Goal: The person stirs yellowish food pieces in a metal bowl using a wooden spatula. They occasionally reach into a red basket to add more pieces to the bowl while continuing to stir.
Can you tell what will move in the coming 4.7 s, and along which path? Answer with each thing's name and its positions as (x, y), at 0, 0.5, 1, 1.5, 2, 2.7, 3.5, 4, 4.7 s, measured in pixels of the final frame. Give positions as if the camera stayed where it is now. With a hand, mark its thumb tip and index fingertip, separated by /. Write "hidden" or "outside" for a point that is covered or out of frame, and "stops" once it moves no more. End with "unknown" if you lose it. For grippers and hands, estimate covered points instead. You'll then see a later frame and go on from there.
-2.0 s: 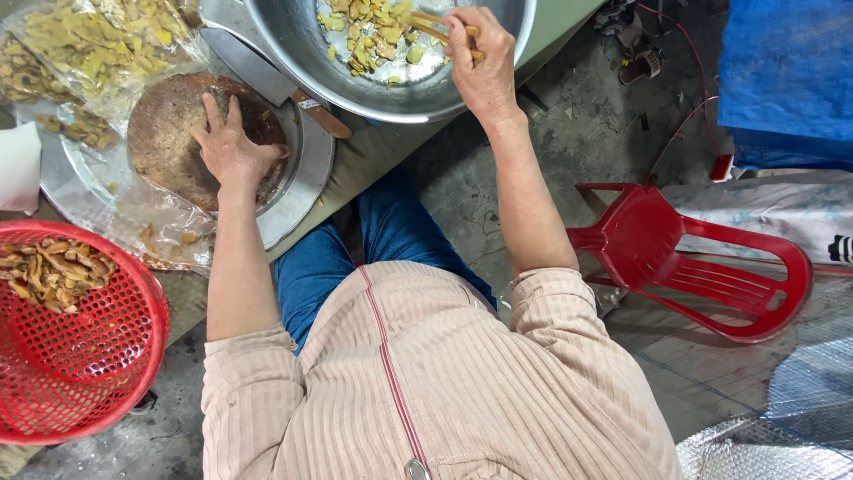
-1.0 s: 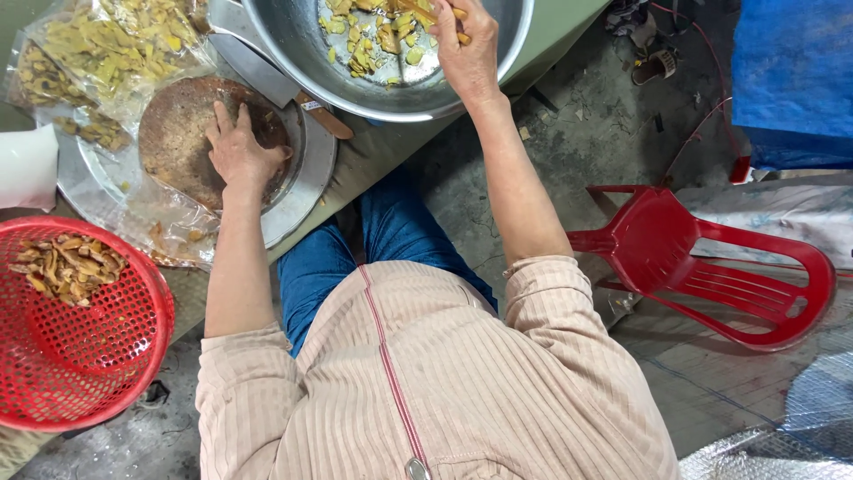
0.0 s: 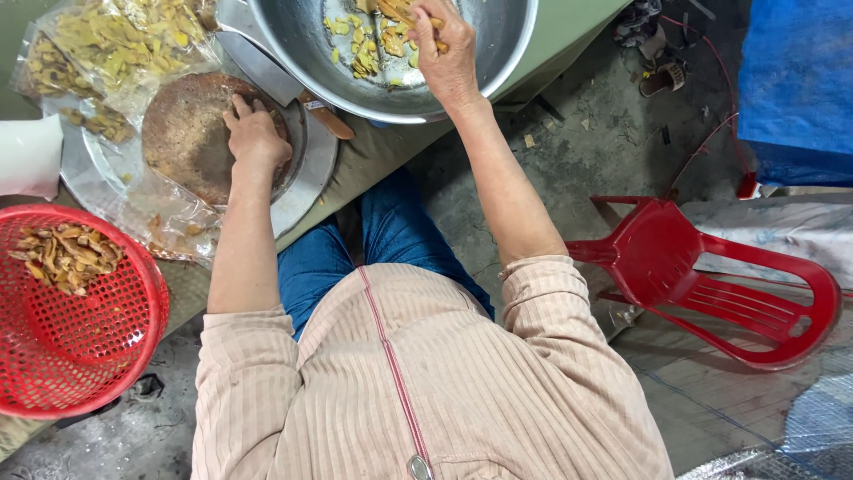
pair of wooden chopsticks: (407, 17) (399, 16) (416, 18) (398, 43) (403, 44) (432, 49) (431, 0) outside outside
left hand: (283, 150)/(252, 101) (284, 149)/(253, 102) (290, 151)/(255, 102) (290, 153)/(254, 102) (291, 154)/(253, 102) (291, 155)/(254, 103) (291, 156)/(255, 104) (291, 154)/(257, 103) (265, 52)/(250, 48)
right hand: (416, 11)/(407, 10) (425, 2)/outside (432, 15)/(425, 7) (416, 36)/(405, 32) (426, 42)/(413, 41) (455, 41)/(444, 43) outside/(440, 2) outside outside

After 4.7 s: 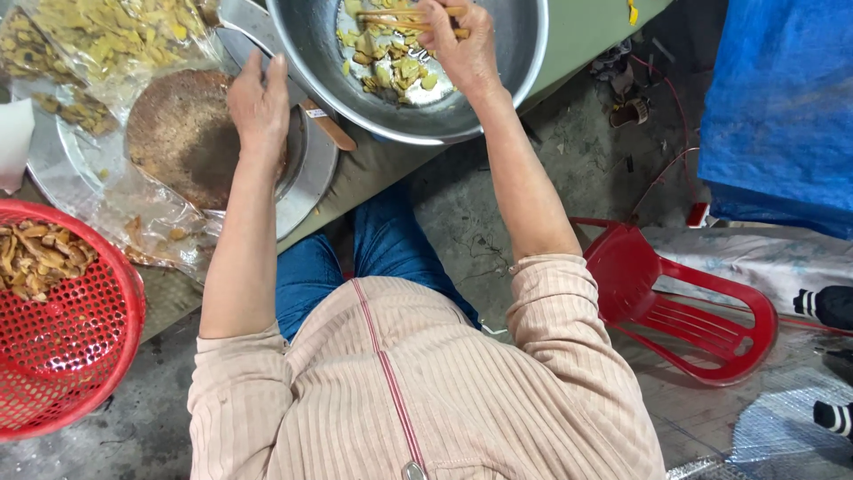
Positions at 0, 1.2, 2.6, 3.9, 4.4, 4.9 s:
pair of wooden chopsticks: (408, 19) (476, 35) (458, 25) (477, 85) (474, 68) (469, 55)
left hand: (277, 58)/(254, 50) (295, 53)/(298, 30) (307, 68)/(282, 35) (308, 65)/(278, 35) (306, 66)/(290, 35) (306, 68)/(294, 35)
right hand: (428, 11)/(418, 5) (496, 27)/(484, 19) (473, 17)/(464, 23) (492, 63)/(482, 76) (494, 62)/(482, 63) (490, 52)/(479, 46)

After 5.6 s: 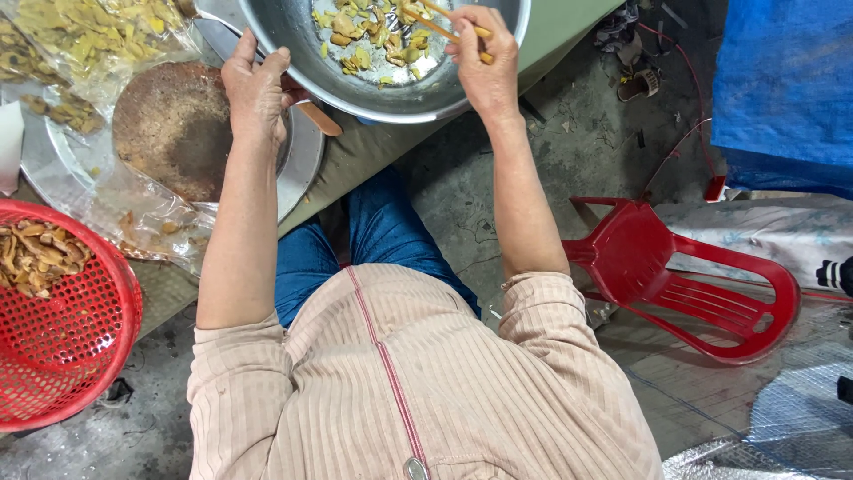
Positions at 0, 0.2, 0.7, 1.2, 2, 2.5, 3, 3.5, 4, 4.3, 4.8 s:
pair of wooden chopsticks: (443, 23) (445, 34) (442, 33) (439, 45) (415, 77) (437, 75) (441, 66) (386, 40) (383, 27) (384, 13) outside
right hand: (465, 23)/(451, 20) (465, 28)/(454, 32) (457, 31)/(448, 31) (450, 47)/(439, 47) (433, 71)/(423, 67) (456, 73)/(444, 72) (457, 61)/(449, 62) (404, 42)/(391, 40) (394, 23)/(384, 23) (389, 10)/(382, 11) outside

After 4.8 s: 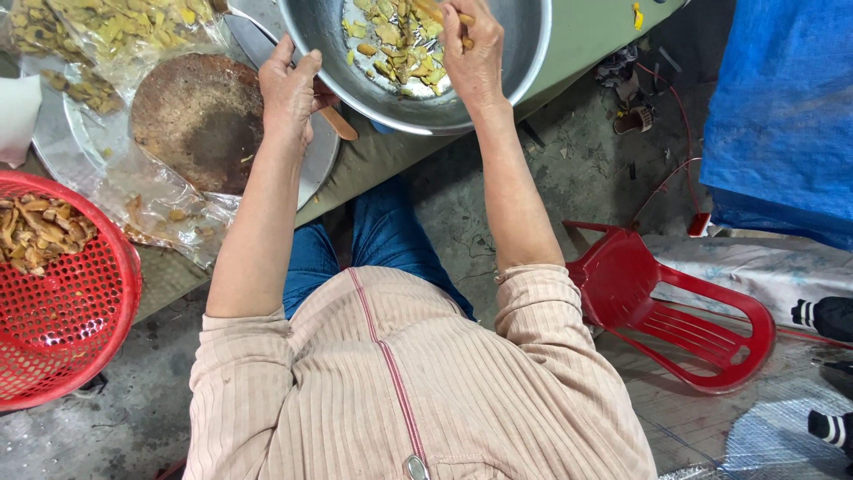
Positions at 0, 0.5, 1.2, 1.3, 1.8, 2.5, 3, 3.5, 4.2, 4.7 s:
pair of wooden chopsticks: (437, 15) (421, 2) outside outside (417, 13) (427, 24) (450, 24) (441, 46) (447, 33) (440, 30)
right hand: (449, 9)/(441, 11) outside outside outside outside (435, 21)/(427, 24) (467, 20)/(457, 20) (460, 39)/(446, 41) (467, 31)/(453, 27) (452, 26)/(442, 17)

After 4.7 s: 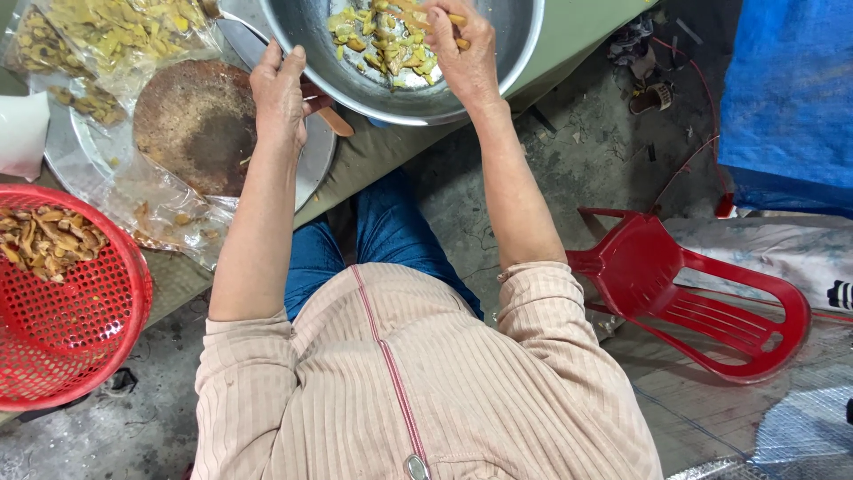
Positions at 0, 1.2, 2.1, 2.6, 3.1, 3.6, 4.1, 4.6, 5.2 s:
pair of wooden chopsticks: (421, 19) (441, 20) (419, 21) (424, 21) (420, 56) (434, 46) (460, 26) (449, 35) (455, 62)
left hand: (298, 51)/(280, 35) (301, 54)/(274, 43) (300, 53)/(273, 43) (300, 54)/(273, 46) (301, 55)/(275, 42) (299, 52)/(275, 39) (294, 49)/(269, 36) (321, 87)/(290, 55) (329, 86)/(305, 62)
right hand: (432, 14)/(423, 5) (450, 13)/(446, 17) (427, 17)/(418, 18) (439, 13)/(429, 1) (434, 50)/(420, 51) (455, 44)/(440, 44) (473, 27)/(462, 19) (461, 32)/(452, 24) (467, 57)/(454, 53)

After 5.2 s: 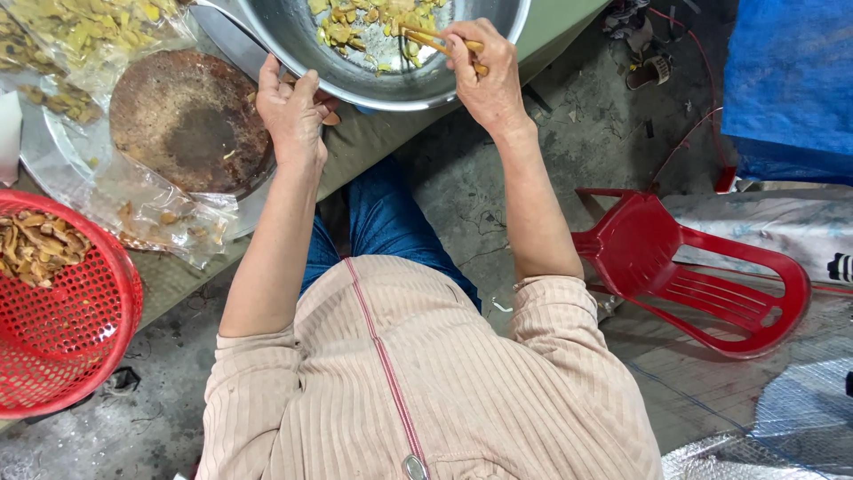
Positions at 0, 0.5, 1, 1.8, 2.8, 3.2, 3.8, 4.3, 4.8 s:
pair of wooden chopsticks: (440, 44) (448, 22) (433, 30) (443, 48) (421, 51) (421, 48) (395, 33) (420, 16) (421, 38)
right hand: (452, 38)/(439, 34) (457, 23)/(449, 15) (453, 30)/(440, 24) (463, 45)/(455, 40) (442, 45)/(430, 41) (441, 51)/(430, 43) (414, 35)/(400, 29) (433, 18)/(422, 16) (441, 33)/(426, 33)

